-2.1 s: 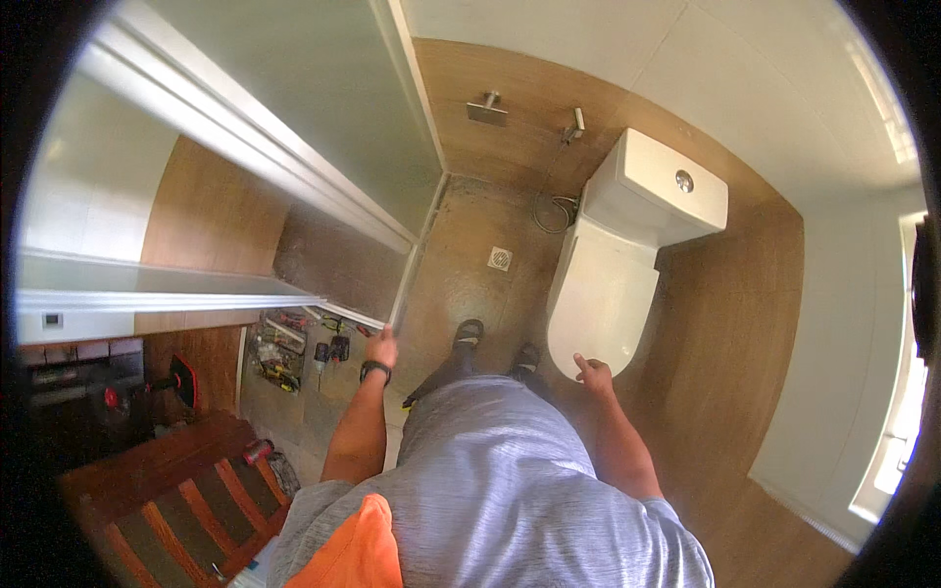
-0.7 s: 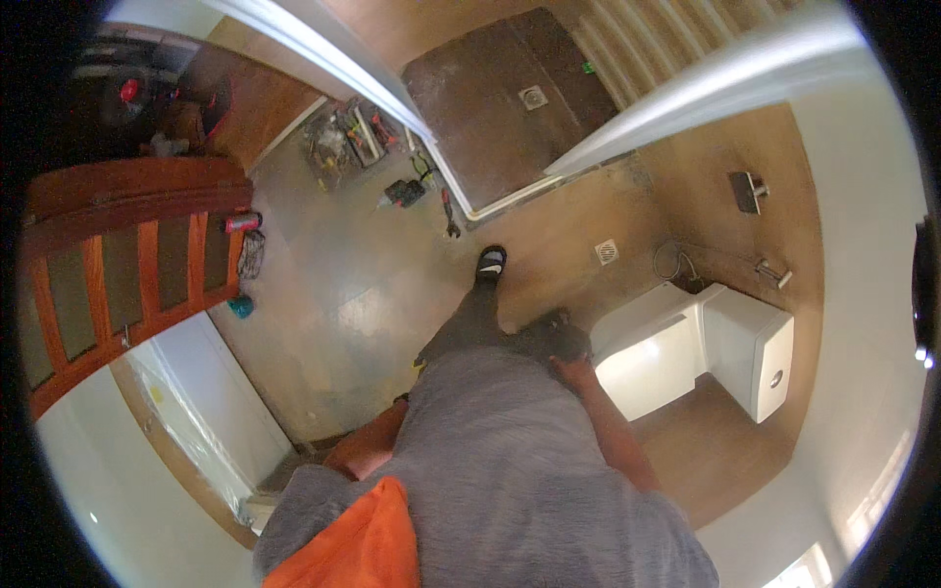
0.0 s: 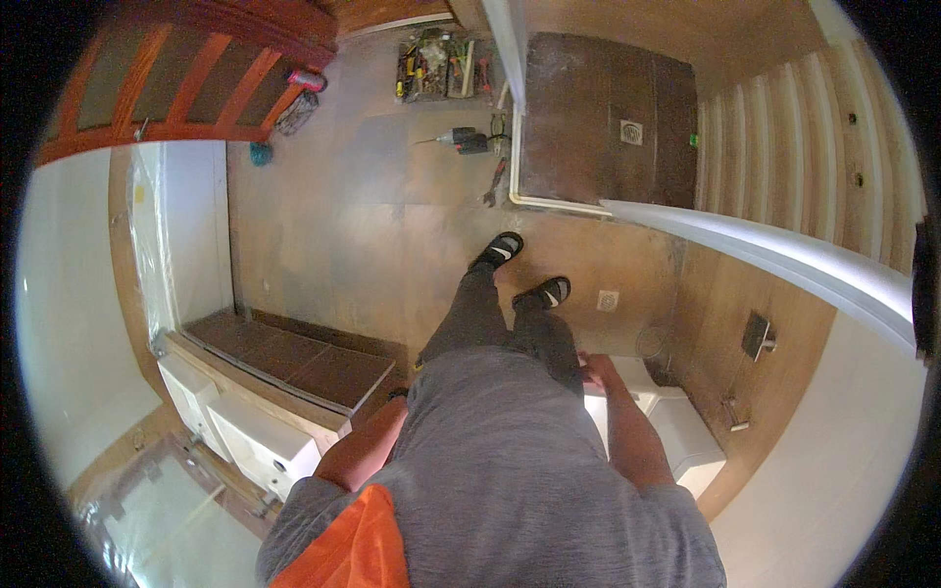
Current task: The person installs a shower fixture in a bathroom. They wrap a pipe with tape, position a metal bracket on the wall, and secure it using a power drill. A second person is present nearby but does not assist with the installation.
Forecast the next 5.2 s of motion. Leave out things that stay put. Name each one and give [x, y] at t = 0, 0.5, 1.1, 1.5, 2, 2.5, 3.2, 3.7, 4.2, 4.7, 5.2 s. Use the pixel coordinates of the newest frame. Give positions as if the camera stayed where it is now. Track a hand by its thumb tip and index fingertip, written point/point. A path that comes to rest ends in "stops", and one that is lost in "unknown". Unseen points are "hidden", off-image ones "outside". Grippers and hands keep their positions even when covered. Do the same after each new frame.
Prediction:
steel toilet paper holder with hinged cover: [754, 335] [754, 335] [754, 335] [754, 335] [754, 335] [754, 335] [754, 335] [754, 335] [748, 343] [767, 349] [760, 357]
small L-shaped hex key: hidden hidden hidden hidden hidden hidden [614, 362] [681, 353] [731, 343] [769, 334] [768, 337]
left hand: [440, 382]/[436, 368] [449, 387]/[446, 375] [440, 378]/[452, 375] [352, 427]/[355, 429] [350, 421]/[349, 423] [386, 297]/[389, 296] [629, 360]/[636, 350] [753, 306]/[757, 288] [770, 305]/[772, 311] [770, 318]/[779, 325] [762, 337]/[778, 320]
right hand: [576, 356]/[573, 360] [639, 326]/[644, 321] [640, 323]/[643, 321] [638, 257]/[634, 258] [620, 269]/[626, 260] [544, 279]/[550, 287] [620, 374]/[614, 364] [667, 351]/[665, 348] [723, 296]/[722, 295] [763, 333]/[764, 329] [761, 334]/[763, 331]

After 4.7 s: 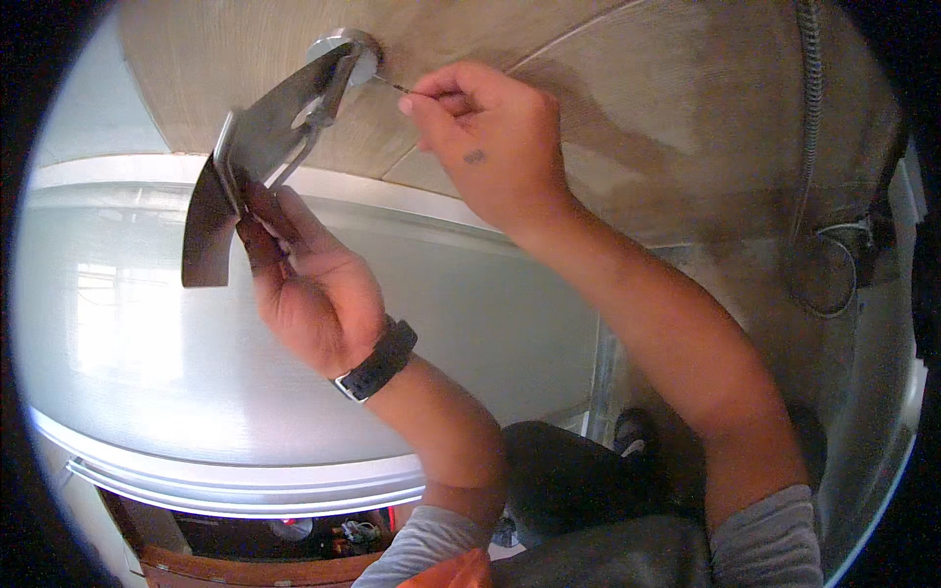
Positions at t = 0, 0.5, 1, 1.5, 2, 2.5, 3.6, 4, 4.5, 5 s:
steel toilet paper holder with hinged cover: [253, 154] [274, 135] [284, 182] [265, 218] [245, 204] [258, 191] [234, 206] [243, 192] [243, 200] [255, 187]
small L-shaped hex key: [394, 87] [403, 75] [393, 123] [379, 121] [370, 136] [377, 117] [348, 109] [362, 108] [359, 98] [378, 119]
left hand: [239, 247]/[236, 197] [245, 222]/[339, 124] [259, 245]/[382, 153] [274, 257]/[363, 130] [257, 239]/[361, 114] [245, 244]/[344, 123] [225, 256]/[319, 145] [234, 244]/[351, 141] [241, 247]/[355, 137] [251, 239]/[346, 142]
right hand: [411, 102]/[422, 99] [427, 96]/[431, 93] [416, 129]/[417, 113] [394, 126]/[397, 113] [381, 142]/[367, 127] [368, 133]/[380, 122] [353, 122]/[355, 119] [368, 115]/[369, 119] [364, 110]/[371, 113] [390, 98]/[374, 110]

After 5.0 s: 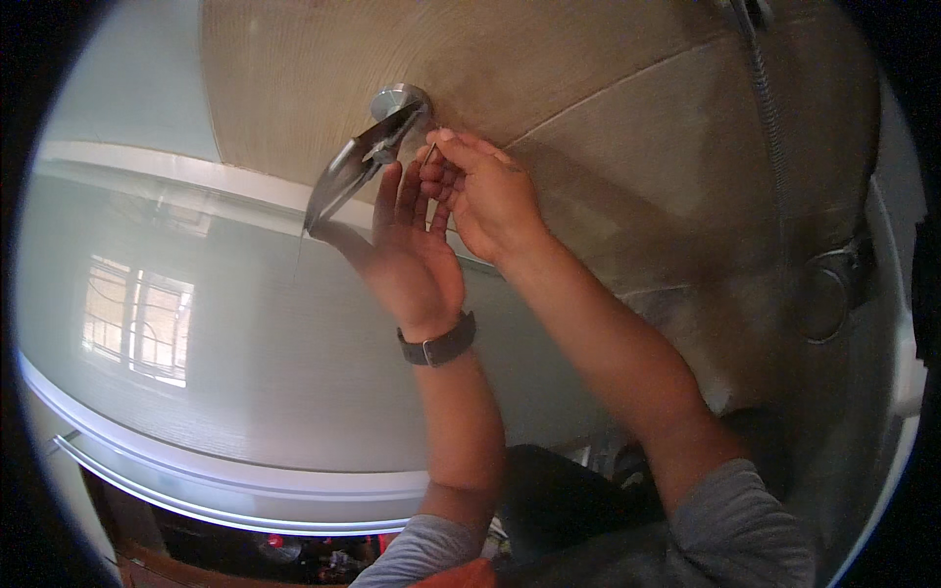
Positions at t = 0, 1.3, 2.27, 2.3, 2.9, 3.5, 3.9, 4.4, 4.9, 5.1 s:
steel toilet paper holder with hinged cover: [338, 179] [364, 211] [324, 188] [323, 192] [340, 171] [360, 146] [361, 154] hidden hidden hidden
small L-shaped hex key: [431, 148] hidden hidden hidden [453, 110] [449, 131] [443, 127] [444, 126] stops
left hand: [310, 235]/[399, 166] [333, 233]/[343, 181] [315, 224]/[399, 150] [319, 224]/[397, 153] [333, 215]/[410, 136] [297, 197]/[374, 130] [283, 208]/[340, 144] [282, 218]/[359, 153] [295, 194]/[406, 119] [299, 209]/[404, 130]
right hand: [443, 132]/[427, 141] [430, 154]/[428, 156] [450, 117]/[465, 135] [452, 117]/[467, 134] [477, 104]/[488, 115] [451, 120]/[437, 129] [435, 132]/[444, 144] [468, 127]/[480, 142] [442, 109]/[457, 109] [456, 109]/[473, 114]

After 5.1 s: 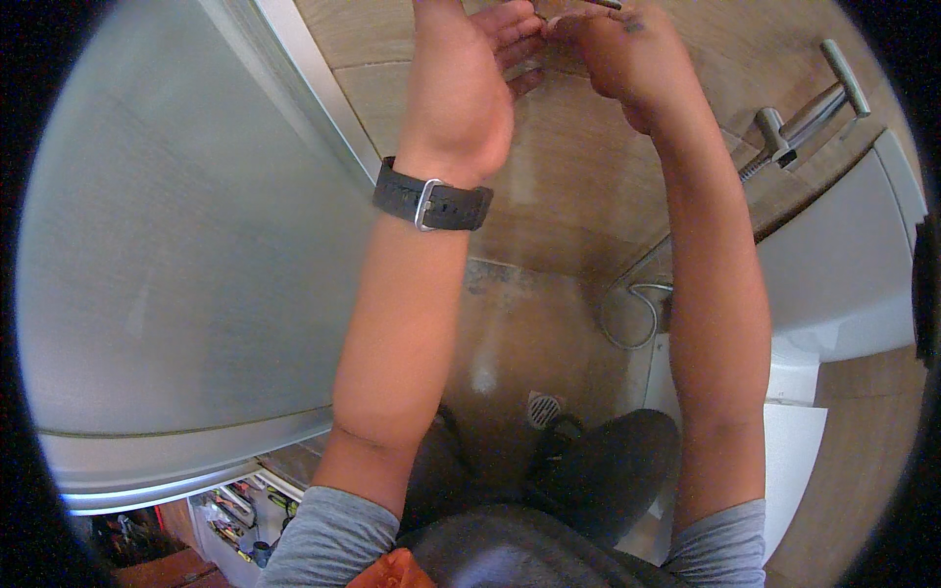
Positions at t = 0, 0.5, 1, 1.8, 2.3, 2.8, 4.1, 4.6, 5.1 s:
left hand: outside outside outside outside outside outside outside outside/[537, 1] outside
right hand: [569, 25]/[565, 37] [563, 20]/[548, 20] [574, 24]/[548, 24] [516, 42]/[514, 66] [558, 28]/[567, 60] [578, 31]/[589, 53] [578, 27]/[581, 29] [578, 27]/[577, 24] [575, 27]/[576, 33]

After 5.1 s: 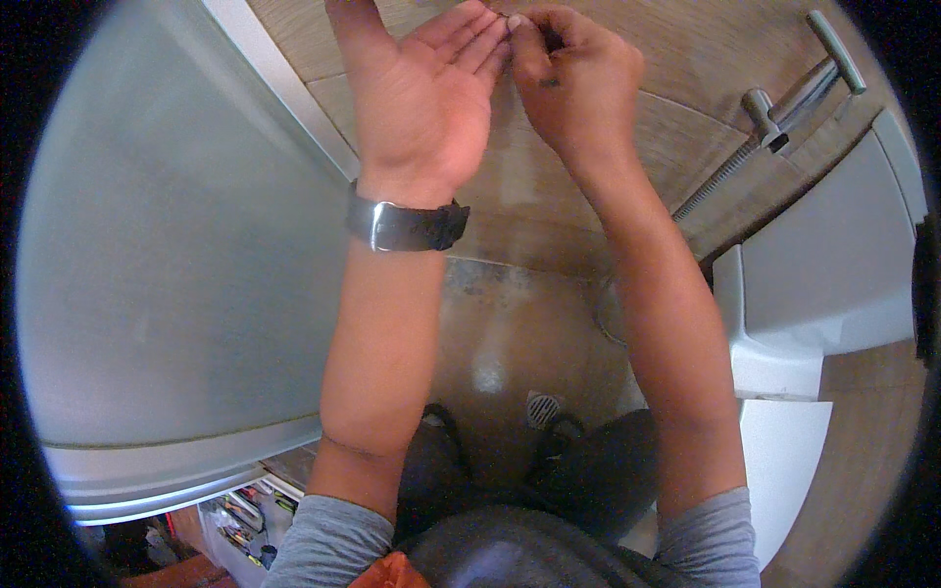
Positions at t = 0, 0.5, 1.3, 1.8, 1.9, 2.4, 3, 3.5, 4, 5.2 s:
small L-shaped hex key: [504, 16] [503, 13] [493, 11] [487, 10] [484, 9] [467, 7] [477, 8] [485, 6] [478, 7] [484, 1]
left hand: outside outside outside/[451, 6] outside/[467, 3] outside/[461, 1] outside/[449, 9] outside/[433, 7] outside/[445, 8] outside/[420, 5] outside/[425, 5]
right hand: [530, 19]/[533, 26] [527, 21]/[525, 18] [515, 23]/[516, 32] [513, 21]/[511, 29] [510, 19]/[508, 30] [492, 25]/[495, 33] [511, 28]/[507, 36] [505, 20]/[502, 37] [497, 19]/[497, 33] [488, 22]/[488, 32]

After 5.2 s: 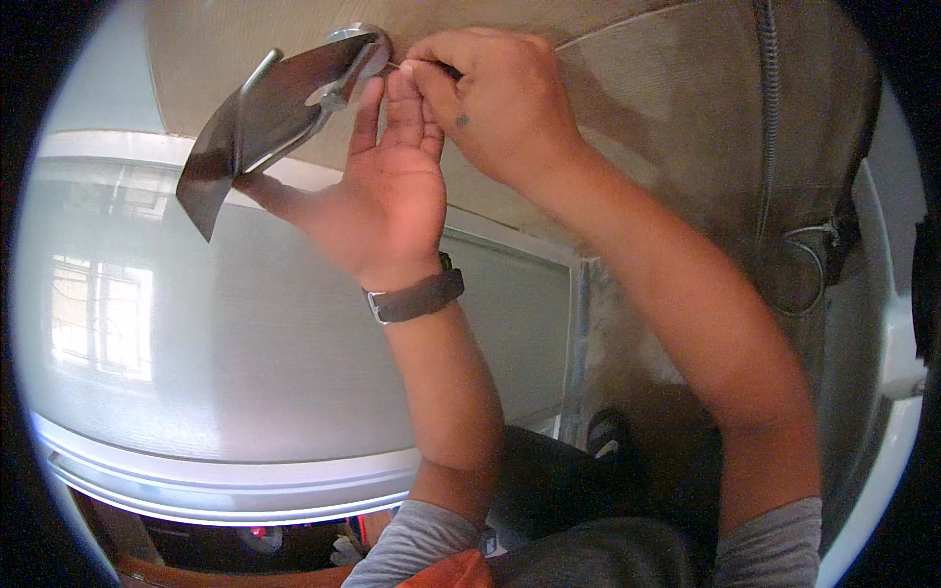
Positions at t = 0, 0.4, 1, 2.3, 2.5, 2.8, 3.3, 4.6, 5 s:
steel toilet paper holder with hinged cover: [257, 121] [278, 85] [313, 23] outside outside [341, 13] outside outside outside
small L-shaped hex key: [394, 65] [402, 64] hidden [489, 3] [448, 0] [449, 4] [459, 18] outside outside
left hand: [233, 185]/[377, 87] [241, 166]/[358, 78] [300, 68]/[357, 49] [299, 46]/[338, 22] [315, 45]/[353, 36] [263, 58]/[305, 64] [217, 47]/[310, 37] [417, 7]/outside outside
right hand: [407, 80]/[428, 79] [412, 65]/[408, 90] [404, 56]/[417, 76] [514, 20]/outside [475, 2]/outside [481, 6]/outside [490, 16]/outside outside outside

